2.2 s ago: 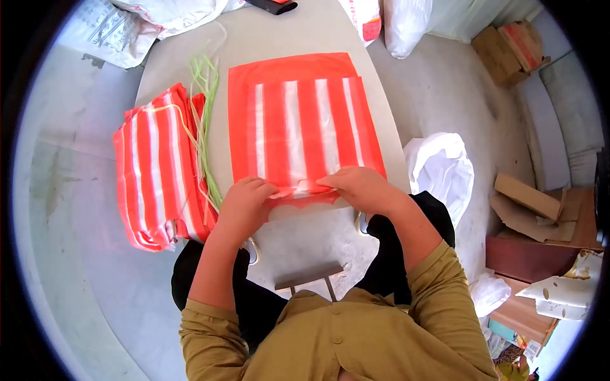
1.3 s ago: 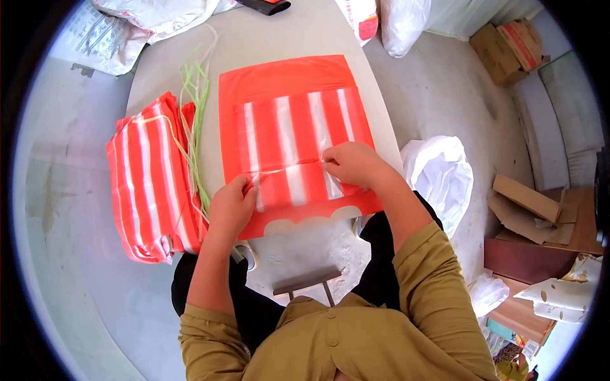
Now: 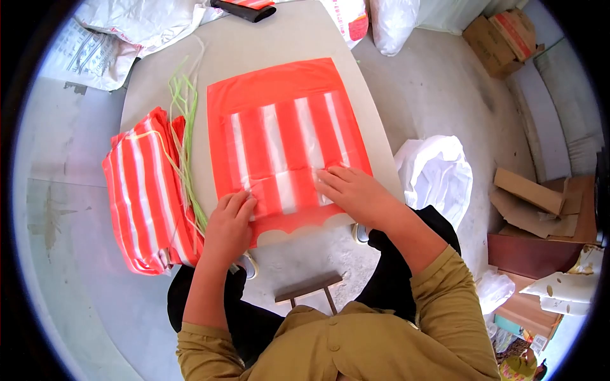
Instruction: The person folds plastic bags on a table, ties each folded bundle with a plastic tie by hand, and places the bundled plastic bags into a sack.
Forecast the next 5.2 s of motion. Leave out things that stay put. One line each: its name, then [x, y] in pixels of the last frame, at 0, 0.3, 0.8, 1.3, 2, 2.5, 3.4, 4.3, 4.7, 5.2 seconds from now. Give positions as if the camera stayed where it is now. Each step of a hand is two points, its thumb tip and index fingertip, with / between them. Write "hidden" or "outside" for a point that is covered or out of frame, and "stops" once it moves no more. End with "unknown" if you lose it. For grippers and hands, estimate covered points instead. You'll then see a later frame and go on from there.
red and white striped plastic bags: [290, 155] [287, 154] [283, 159] [284, 160] [283, 157] [285, 160] [293, 173] [287, 172] [278, 175] [280, 175]
yellow plastic tie: [167, 153] [167, 153] [167, 153] [167, 153] [167, 153] [167, 153] [167, 153] [167, 153] [167, 153] [180, 170]
left hand: [244, 220]/[253, 200] [242, 218]/[253, 197] [235, 209]/[237, 204] [237, 188]/[227, 174] [244, 210]/[248, 181] [236, 209]/[246, 188] [234, 189]/[224, 166] [271, 200]/[261, 164] [201, 181]/[177, 166] [182, 173]/[183, 159]
right hand: [338, 196]/[320, 182] [341, 195]/[324, 178] [360, 172]/[357, 166] [340, 140]/[342, 134] [346, 170]/[323, 156] [350, 168]/[331, 160] [343, 140]/[344, 129] [316, 190]/[308, 152] [308, 184]/[304, 148] [296, 176]/[286, 148]

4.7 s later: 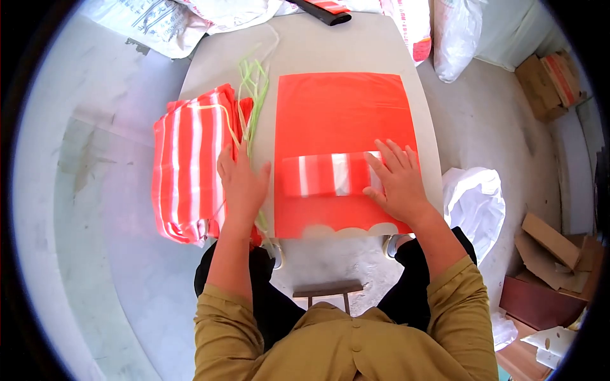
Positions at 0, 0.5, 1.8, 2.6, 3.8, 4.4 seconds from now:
red and white striped plastic bags: [341, 174] [346, 175] [372, 205] [340, 191] stops
yellow plastic tie: [232, 131] [247, 148] [360, 183] [361, 178] [311, 164] [332, 179]
left hand: [263, 164]/[243, 144] [250, 151]/[254, 139] [339, 200]/[352, 187] [307, 180]/[296, 172] [318, 175]/[316, 172] [326, 176]/[324, 177]
right hand: [366, 188]/[370, 155] [360, 178]/[356, 151] [384, 186]/[380, 186] [375, 164]/[384, 176] [323, 170]/[320, 166] [335, 181]/[334, 180]

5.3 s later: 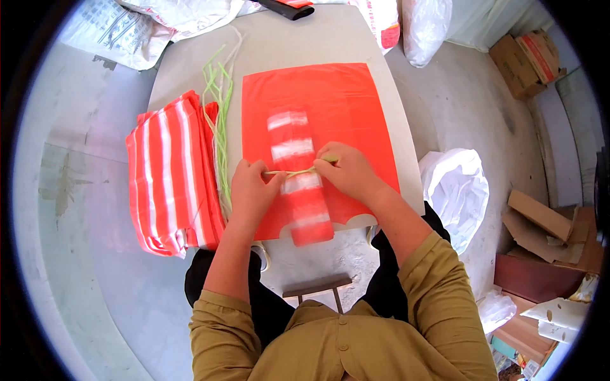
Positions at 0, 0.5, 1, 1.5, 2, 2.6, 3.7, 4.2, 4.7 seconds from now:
red and white striped plastic bags: [299, 180] [299, 180] [299, 180] [299, 180] [299, 180] [299, 180] [278, 177] [292, 180] [499, 198]
yellow plastic tie: [299, 172] [291, 170] [312, 167] [302, 152] [298, 160] [295, 161] [277, 176] [295, 175] [451, 162]
left hand: [281, 175]/[265, 179] [292, 178]/[284, 183] [297, 173]/[299, 159] [296, 171]/[296, 175] [295, 180]/[292, 178] [294, 177]/[292, 176] [263, 161]/[269, 160] [278, 171]/[287, 163] [322, 194]/[321, 170]
right hand: [319, 160]/[323, 168] [296, 180]/[305, 181] [299, 174]/[301, 177] [307, 176]/[302, 170] [306, 171]/[301, 167] [305, 176]/[301, 174] [305, 175]/[294, 150] [300, 186]/[297, 167] [460, 179]/[451, 141]

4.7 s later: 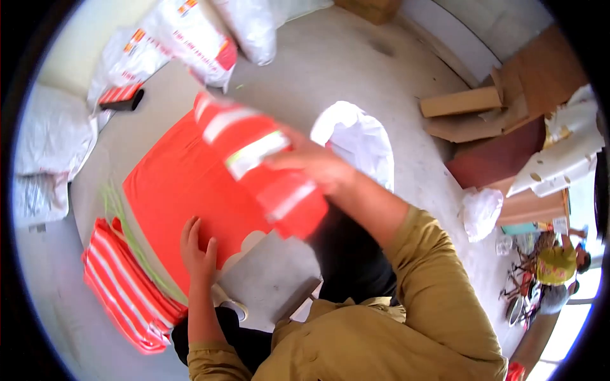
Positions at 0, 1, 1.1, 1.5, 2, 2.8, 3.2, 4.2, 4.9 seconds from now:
red and white striped plastic bags: [261, 162] [341, 181] [341, 182] [342, 175] [343, 174] hidden hidden hidden hidden
yellow plastic tie: [257, 150] [341, 184] [342, 185] [342, 182] [344, 186] hidden hidden hidden hidden
left hand: [209, 239]/[198, 222] [215, 238]/[201, 227] [215, 238]/[201, 227] [215, 239]/[199, 229] [216, 238]/[201, 228] [185, 270]/[180, 266] [146, 328]/[134, 321] [150, 325]/[134, 324] [133, 335]/[132, 333]
right hand: [265, 161]/[255, 130] [344, 193]/[353, 184] [344, 196]/[353, 185] [345, 195]/[346, 180] [339, 201]/[337, 197] [235, 239]/[214, 232] [210, 261]/[194, 250] stops

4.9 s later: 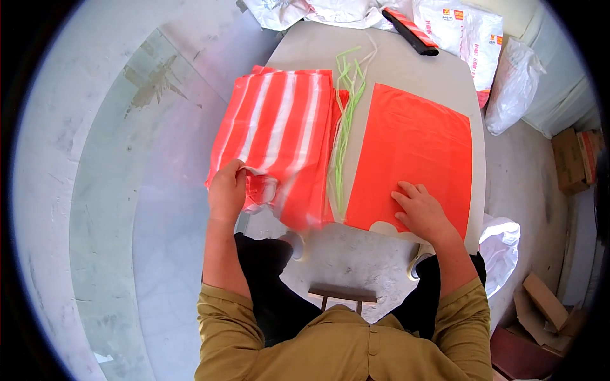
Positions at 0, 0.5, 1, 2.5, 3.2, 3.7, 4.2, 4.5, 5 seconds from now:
red and white striped plastic bags: [274, 143] [277, 145] [274, 147] [426, 167] [421, 176] [424, 177] [427, 177] [422, 180] [422, 182]
left hand: [242, 171]/[243, 169] [241, 165]/[244, 161] [243, 172]/[246, 165] [398, 225]/[397, 218] [398, 227]/[401, 225] [413, 215]/[417, 211] [415, 210]/[421, 206] [408, 229]/[409, 228] [367, 193]/[374, 181]
right hand: [400, 216]/[396, 194] [376, 205]/[369, 178] [324, 165]/[339, 125] [397, 138]/[390, 125] [454, 227]/[463, 210] [460, 228]/[461, 219] [456, 228]/[463, 217] [439, 250]/[454, 234] [434, 257]/[450, 242]

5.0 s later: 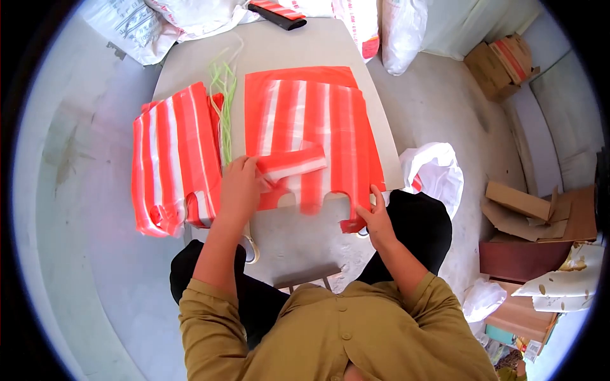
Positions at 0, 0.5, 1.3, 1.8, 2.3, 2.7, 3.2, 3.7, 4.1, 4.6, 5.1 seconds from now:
left hand: [256, 176]/[257, 162] [252, 218]/[252, 207] [285, 183]/[275, 170] [261, 193]/[262, 182] [276, 195]/[271, 177] [269, 206]/[265, 189] [254, 219]/[250, 210] [259, 233]/[251, 229] [257, 235]/[242, 230] [261, 223]/[255, 220] [266, 220]/[270, 218]
right hand: [356, 207]/[370, 187] [360, 204]/[372, 186] [360, 202]/[372, 184] [362, 201]/[374, 183] [363, 203]/[372, 183] [361, 202]/[371, 183] [362, 202]/[371, 185] [371, 219]/[381, 195] [342, 177]/[337, 158] [324, 154]/[315, 160] [334, 185]/[327, 176]

